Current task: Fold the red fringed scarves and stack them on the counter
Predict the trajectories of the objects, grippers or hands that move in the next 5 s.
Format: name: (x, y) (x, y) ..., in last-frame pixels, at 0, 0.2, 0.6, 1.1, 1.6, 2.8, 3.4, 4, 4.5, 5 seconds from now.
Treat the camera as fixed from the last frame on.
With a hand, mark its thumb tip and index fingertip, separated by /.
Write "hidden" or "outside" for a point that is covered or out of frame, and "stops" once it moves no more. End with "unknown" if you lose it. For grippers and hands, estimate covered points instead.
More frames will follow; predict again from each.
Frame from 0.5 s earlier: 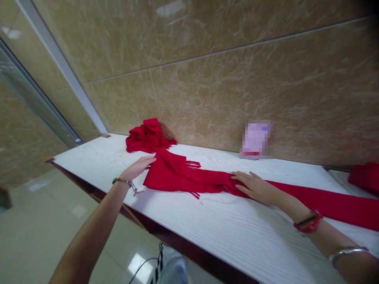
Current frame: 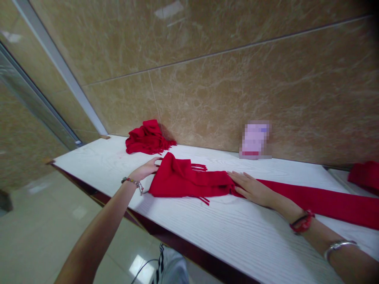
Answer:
long red fringed scarf: (225, 183) (225, 181) (213, 184) (213, 183) (212, 183) (201, 182) (202, 184) (202, 186) (203, 185) (208, 184)
left hand: (164, 171)/(166, 160) (158, 169)/(161, 157) (137, 158)/(133, 149) (146, 163)/(144, 159) unknown
right hand: (233, 188)/(225, 175) (234, 185)/(225, 172) (232, 192)/(222, 182) (233, 193)/(224, 184) (195, 187)/(190, 176) (207, 187)/(194, 180) (216, 194)/(205, 188) (220, 196)/(205, 192) (220, 203)/(208, 193) (255, 205)/(243, 189)

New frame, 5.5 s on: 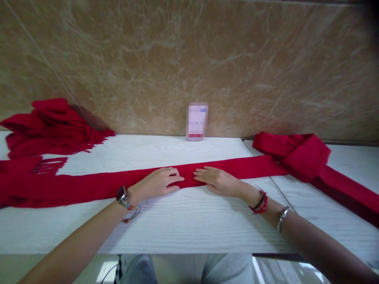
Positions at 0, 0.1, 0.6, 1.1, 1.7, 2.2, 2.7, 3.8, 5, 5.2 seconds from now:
left hand: (181, 186)/(185, 181) (180, 185)/(183, 182) (181, 185)/(185, 182) (179, 188)/(185, 172) (176, 185)/(184, 169) (178, 184)/(181, 167) (177, 184)/(177, 166) (174, 182)/(175, 164) (129, 190)/(134, 175) (143, 185)/(141, 169)
right hand: (207, 183)/(192, 179) (208, 181)/(192, 178) (208, 188)/(194, 183) (207, 183)/(197, 171) (207, 179)/(199, 168) (193, 184)/(186, 169) (219, 180)/(211, 168) (258, 165)/(249, 161) (191, 180)/(185, 167) (191, 180)/(185, 167)

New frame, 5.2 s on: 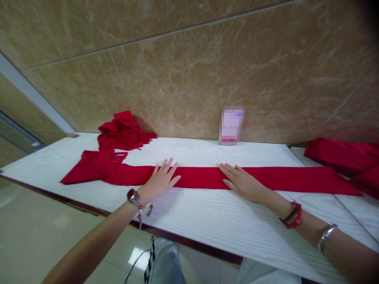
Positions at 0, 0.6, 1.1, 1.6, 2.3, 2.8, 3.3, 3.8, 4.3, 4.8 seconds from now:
left hand: (180, 178)/(178, 165) (166, 178)/(167, 167) (208, 177)/(208, 165) (204, 177)/(207, 167) (204, 177)/(206, 165) (201, 185)/(208, 173) (186, 180)/(205, 176) (196, 176)/(202, 175) (184, 179)/(202, 173) (193, 186)/(200, 173)
right hand: (223, 181)/(218, 168) (224, 180)/(218, 168) (222, 183)/(215, 170) (223, 182)/(217, 169) (220, 189)/(214, 170) (223, 190)/(214, 175) (232, 187)/(215, 175) (224, 186)/(214, 173) (236, 182)/(221, 174) (249, 187)/(241, 173)

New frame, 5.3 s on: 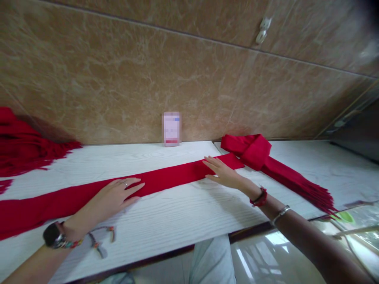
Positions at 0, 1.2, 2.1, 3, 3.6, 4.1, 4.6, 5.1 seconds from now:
long red fringed scarf: (124, 189) (135, 175) (171, 171) (163, 172) stops
left hand: (134, 195)/(145, 188) (147, 170)/(161, 159) (220, 160)/(222, 140) (211, 168)/(214, 162) (219, 166)/(220, 156) (215, 170)/(222, 167) (213, 171)/(220, 167) (211, 167)/(215, 160)
right hand: (207, 176)/(203, 163) (180, 158)/(174, 153) (244, 137)/(244, 128) (241, 169)/(235, 156) (238, 168)/(230, 158) (239, 164)/(232, 157) (224, 161)/(220, 155) (220, 161)/(217, 154)

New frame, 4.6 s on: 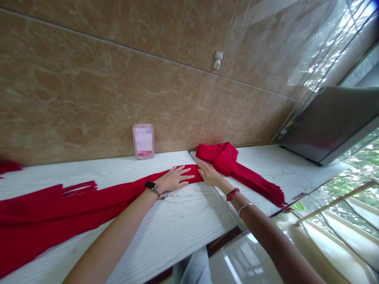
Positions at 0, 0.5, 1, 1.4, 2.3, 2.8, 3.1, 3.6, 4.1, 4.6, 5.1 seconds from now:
long red fringed scarf: (133, 192) (134, 193) (133, 194) (134, 194) (133, 193) (134, 195) (133, 192) (135, 194) (134, 196) (132, 199) (129, 200)
left hand: (189, 183)/(195, 178) (186, 179)/(190, 171) (187, 183)/(190, 172) (187, 183)/(189, 172) (187, 182)/(189, 171) (187, 180)/(189, 168) (165, 175)/(166, 164) (134, 196)/(140, 185) (117, 205)/(123, 187) outside outside
right hand: (199, 171)/(196, 165) (196, 172)/(192, 165) (194, 171)/(191, 165) (196, 167)/(193, 159) (199, 170)/(196, 166) (197, 167)/(194, 161) (185, 160)/(181, 153) (156, 195)/(151, 186) (156, 198)/(149, 191) (146, 203)/(136, 195) (112, 218)/(101, 212)

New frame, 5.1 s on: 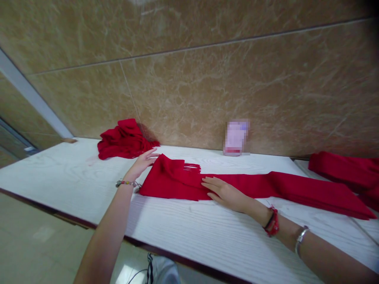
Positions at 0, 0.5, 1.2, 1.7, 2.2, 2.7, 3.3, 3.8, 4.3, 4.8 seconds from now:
long red fringed scarf: (222, 185) (223, 187) (209, 188) (203, 187) (202, 184) (201, 187) (199, 187) (197, 184) stops
left hand: (158, 157)/(157, 148) (158, 166)/(157, 160) (105, 160)/(102, 153) (137, 169)/(139, 160) (141, 164)/(148, 162) (138, 188)/(144, 175) (133, 192)/(149, 182) (147, 187)/(165, 180) (202, 189)/(210, 180) (227, 189)/(230, 179)
right hand: (209, 194)/(201, 185) (209, 194)/(201, 186) (211, 192)/(202, 186) (214, 191)/(202, 185) (219, 184)/(207, 177) (230, 192)/(214, 183) (228, 197)/(214, 189) (223, 198)/(211, 189) (235, 192)/(227, 178) (252, 175)/(247, 163)

